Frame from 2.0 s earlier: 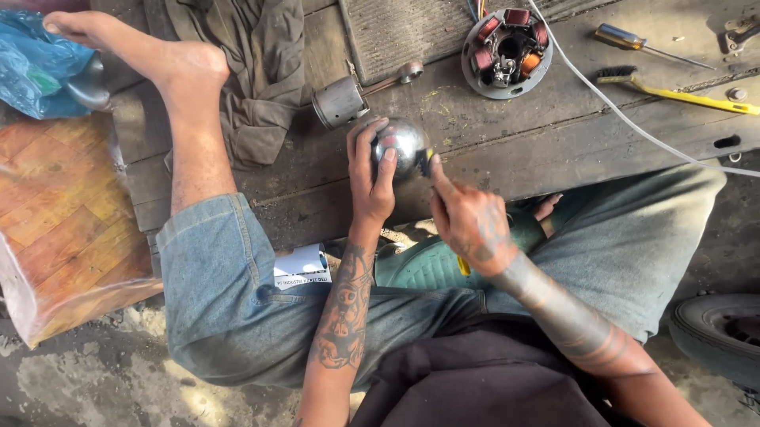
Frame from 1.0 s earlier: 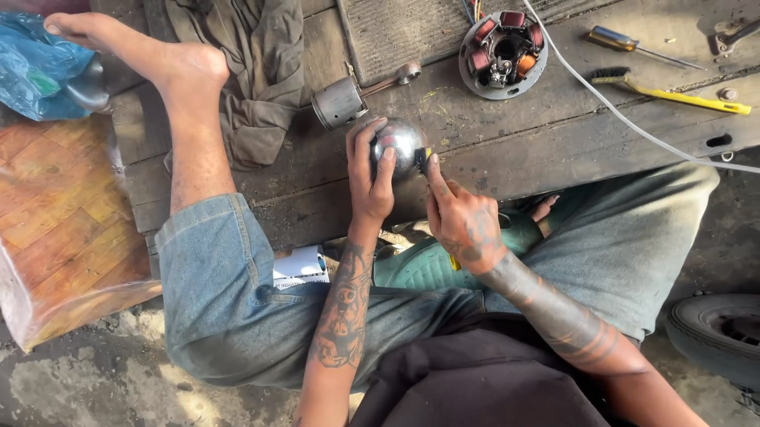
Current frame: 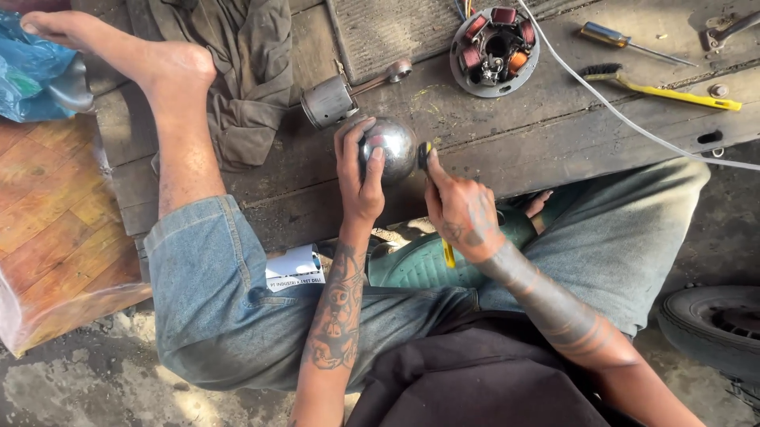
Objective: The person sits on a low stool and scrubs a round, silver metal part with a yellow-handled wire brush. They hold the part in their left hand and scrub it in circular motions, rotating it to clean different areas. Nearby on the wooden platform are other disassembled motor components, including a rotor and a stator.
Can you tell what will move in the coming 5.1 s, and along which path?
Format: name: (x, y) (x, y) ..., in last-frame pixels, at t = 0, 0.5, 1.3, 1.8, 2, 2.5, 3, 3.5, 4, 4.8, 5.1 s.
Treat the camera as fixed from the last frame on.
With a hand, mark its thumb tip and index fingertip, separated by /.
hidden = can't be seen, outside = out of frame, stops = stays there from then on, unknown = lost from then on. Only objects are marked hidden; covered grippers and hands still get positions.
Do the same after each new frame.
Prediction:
round silver metal part: (387, 149) (389, 150) (392, 150) (397, 145) (392, 147) (413, 123) (389, 144) (383, 151) (380, 154) stops
yellow-handled wire brush: (438, 204) (438, 205) (439, 201) (444, 197) (441, 195) (443, 189) (441, 186) (440, 213) (438, 196) (436, 202) (431, 195)
left hand: (376, 146)/(374, 118) (378, 148)/(374, 120) (380, 150)/(375, 122) (400, 157)/(370, 130) (399, 159)/(365, 134) (413, 165)/(426, 127) (402, 158)/(368, 126) (398, 154)/(369, 126) stops

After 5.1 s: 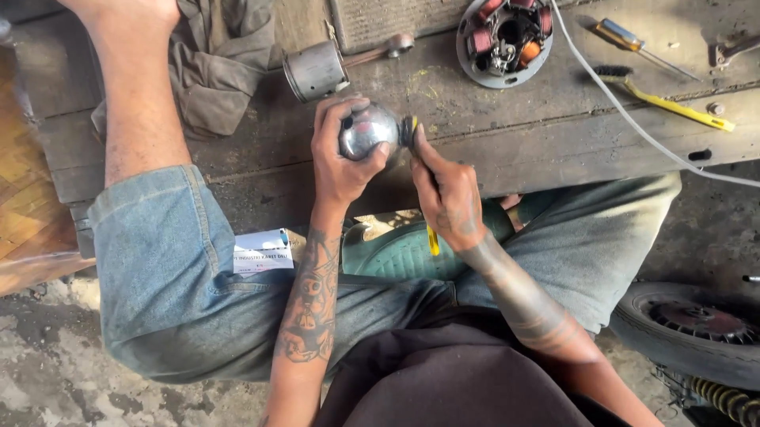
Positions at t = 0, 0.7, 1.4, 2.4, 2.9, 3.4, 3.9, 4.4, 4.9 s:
round silver metal part: (369, 135) (372, 138) (386, 168) (380, 169) stops
yellow-handled wire brush: (424, 186) (424, 200) (500, 159) (466, 142) (466, 138) (462, 138) (465, 136) (464, 133) (472, 126)
left hand: (392, 142)/(366, 106) (389, 145)/(364, 104) (371, 162)/(388, 120) (357, 162)/(383, 125) (357, 163)/(385, 125) (360, 157)/(384, 124) (363, 155)/(389, 123) stops
right hand: (419, 175)/(413, 142) (417, 180)/(413, 146) (483, 163)/(466, 154) (430, 167)/(437, 163) (432, 166)/(435, 159) (427, 174)/(432, 163) (426, 174)/(431, 163) (429, 171)/(431, 161) (435, 159)/(438, 148)

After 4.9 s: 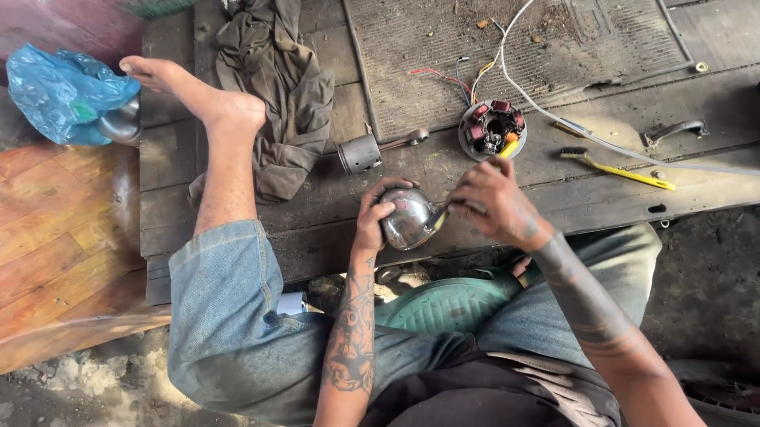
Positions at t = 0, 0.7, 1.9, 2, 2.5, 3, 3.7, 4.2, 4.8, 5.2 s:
yellow-handled wire brush: (475, 185) (475, 193) (478, 197) (483, 191) (478, 199) (466, 203) (478, 194) (483, 196) (475, 194) (493, 177)
right hand: (449, 210)/(451, 203) (451, 219)/(451, 210) (447, 222)/(450, 214) (454, 215)/(454, 208) (451, 218)/(451, 214) (442, 225)/(444, 222) (454, 215)/(454, 208) (455, 217)/(457, 213) (452, 218)/(455, 213) (465, 195)/(469, 189)

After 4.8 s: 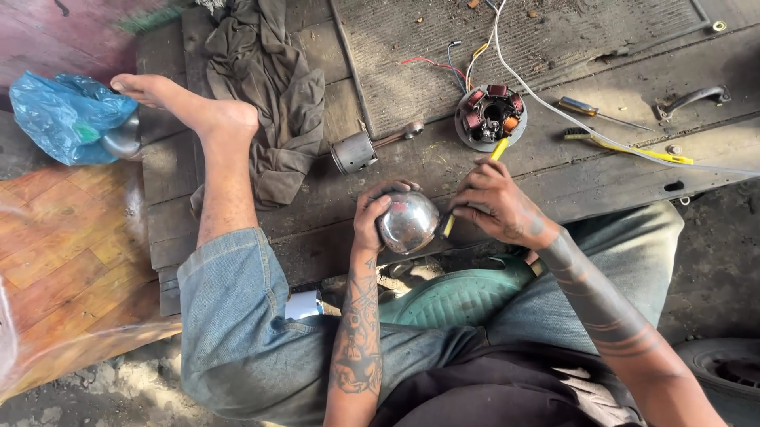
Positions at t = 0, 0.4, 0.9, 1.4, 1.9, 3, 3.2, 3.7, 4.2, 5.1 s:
round silver metal part: (407, 222) (409, 218) (409, 218) (409, 218) (409, 221) (404, 223) (406, 221) (417, 209) (420, 208) (405, 202)
yellow-handled wire brush: (474, 187) (492, 168) (481, 181) (482, 190) (479, 197) (462, 200) (470, 202) (481, 199) (482, 195) (480, 239)
left hand: (391, 200)/(412, 188) (390, 197)/(412, 184) (387, 195)/(408, 184) (389, 194)/(410, 184) (389, 198)/(411, 187) (387, 198)/(409, 189) (387, 195)/(406, 186) (403, 182)/(408, 189) (408, 176)/(411, 190) (403, 195)/(378, 189)
right hand: (452, 214)/(455, 209) (464, 189)/(468, 182) (458, 200)/(461, 194) (459, 211)/(461, 204) (453, 220)/(458, 216) (437, 229)/(444, 226) (437, 235)/(444, 226) (442, 228)/(451, 221) (443, 221)/(454, 219) (468, 233)/(465, 220)

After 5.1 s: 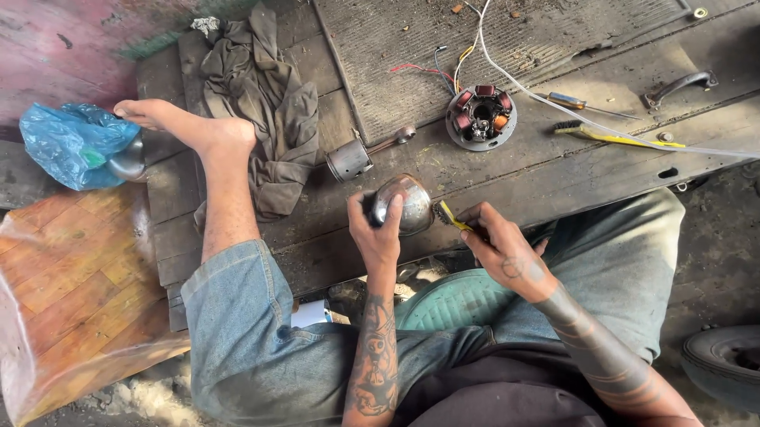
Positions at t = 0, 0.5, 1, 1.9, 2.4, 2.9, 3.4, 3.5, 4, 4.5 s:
yellow-handled wire brush: (479, 237) (469, 244) (474, 245) (473, 219) (471, 233) (466, 230) (468, 232) (475, 242) (476, 246) (480, 251)
left hand: (400, 198)/(376, 194) (385, 198)/(377, 187) (413, 201)/(384, 179) (419, 203)/(390, 180) (412, 202)/(383, 179) (410, 201)/(382, 179) (419, 207)/(392, 181) (421, 207)/(394, 180) (419, 212)/(399, 182) (417, 208)/(408, 186)
right hand: (467, 232)/(463, 219) (451, 235)/(447, 217) (456, 236)/(451, 220) (453, 208)/(442, 197) (456, 221)/(442, 208) (449, 219)/(437, 208) (452, 220)/(441, 211) (457, 229)/(447, 220) (458, 238)/(451, 229) (465, 243)/(455, 232)

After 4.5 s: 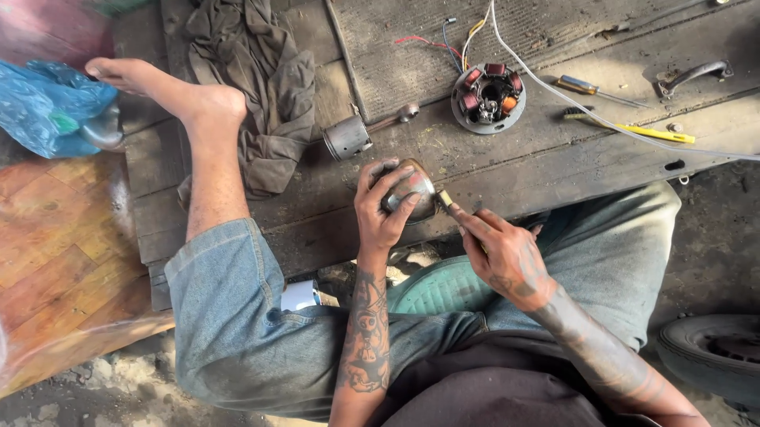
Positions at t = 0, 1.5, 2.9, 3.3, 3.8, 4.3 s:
round silver metal part: (407, 190) (421, 196) (432, 208) (434, 213) (439, 209) (441, 206)
yellow-handled wire brush: (481, 238) (499, 224) (498, 214) (509, 225) (517, 232) (509, 226)
left hand: (418, 192)/(409, 168) (430, 194)/(426, 177) (434, 201)/(442, 203) (430, 198)/(442, 205) (438, 201)/(446, 203) (445, 207)/(452, 212)
right hand: (465, 230)/(456, 218) (474, 212)/(462, 196) (473, 196)/(462, 185) (486, 207)/(472, 194) (491, 226)/(472, 203) (484, 210)/(476, 199)

